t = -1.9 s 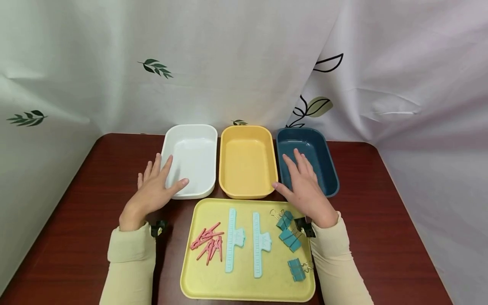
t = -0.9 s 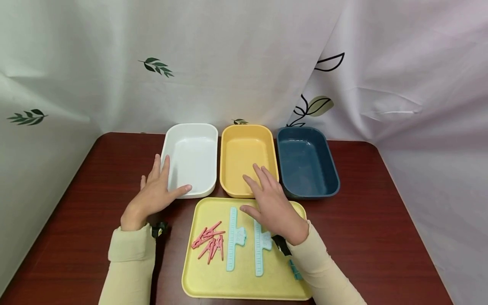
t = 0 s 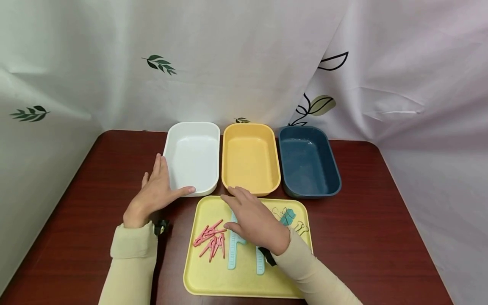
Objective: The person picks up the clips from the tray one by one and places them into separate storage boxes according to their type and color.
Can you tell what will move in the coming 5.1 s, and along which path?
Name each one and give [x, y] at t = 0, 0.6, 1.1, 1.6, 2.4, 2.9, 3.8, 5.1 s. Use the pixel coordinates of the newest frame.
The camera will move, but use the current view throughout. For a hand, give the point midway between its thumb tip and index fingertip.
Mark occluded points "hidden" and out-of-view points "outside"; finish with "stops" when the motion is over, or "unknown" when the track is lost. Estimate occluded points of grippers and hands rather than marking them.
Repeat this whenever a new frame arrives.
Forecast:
pink clothespin: [214, 229] [214, 229] [214, 229] [212, 230] [210, 229] [209, 230] [209, 229] [208, 209]
right hand: [218, 213] [210, 225] [209, 229] [209, 229] [209, 227] [207, 230] [209, 231] [204, 208]

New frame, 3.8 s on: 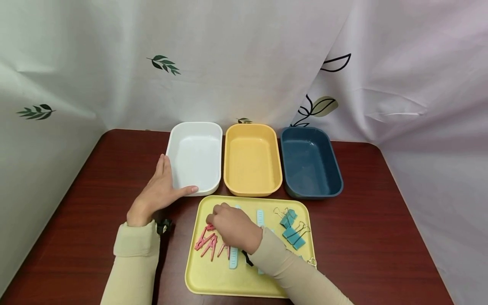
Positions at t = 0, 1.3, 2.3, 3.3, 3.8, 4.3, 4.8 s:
pink clothespin: [210, 228] [210, 208] [208, 189] [201, 181] [197, 179] [195, 179] [193, 180]
right hand: [211, 230] [206, 207] [203, 191] [197, 183] [193, 180] [190, 181] [189, 180]

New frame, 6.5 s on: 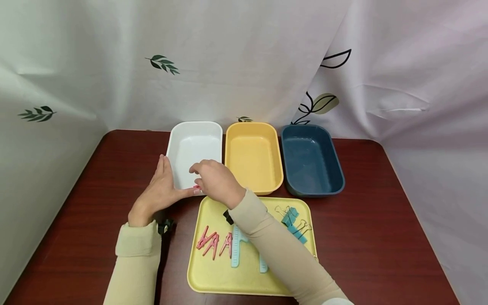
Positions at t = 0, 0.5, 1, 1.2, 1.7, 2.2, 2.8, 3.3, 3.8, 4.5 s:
right hand: [188, 177] [188, 185] [191, 197] [191, 199] [192, 209] [195, 222] [197, 230] [198, 235] stops

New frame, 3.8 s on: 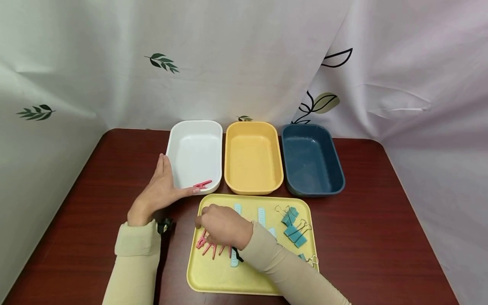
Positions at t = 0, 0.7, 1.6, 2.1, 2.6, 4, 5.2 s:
pink clothespin: [202, 241] [202, 242] [204, 243] [203, 243] [204, 240] [205, 225] [205, 209]
right hand: [199, 237] [199, 236] [203, 240] [203, 241] [203, 241] [200, 229] [200, 211]

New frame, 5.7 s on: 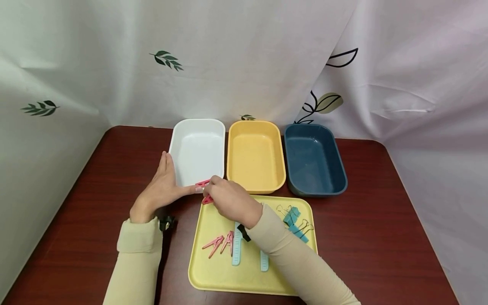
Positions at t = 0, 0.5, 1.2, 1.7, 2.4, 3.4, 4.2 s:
pink clothespin: [207, 200] [208, 191] [206, 179] [203, 175] [201, 171] [198, 172] [200, 177]
right hand: [204, 200] [205, 190] [204, 179] [201, 174] [198, 171] stops

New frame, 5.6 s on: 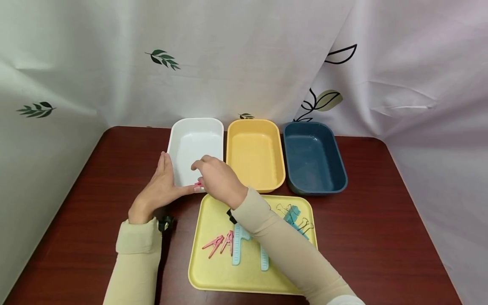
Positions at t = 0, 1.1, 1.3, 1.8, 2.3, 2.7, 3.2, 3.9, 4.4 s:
right hand: [192, 174] [194, 189] [196, 194] [196, 206] [196, 218] [199, 224] [202, 234] [207, 244] [208, 244]

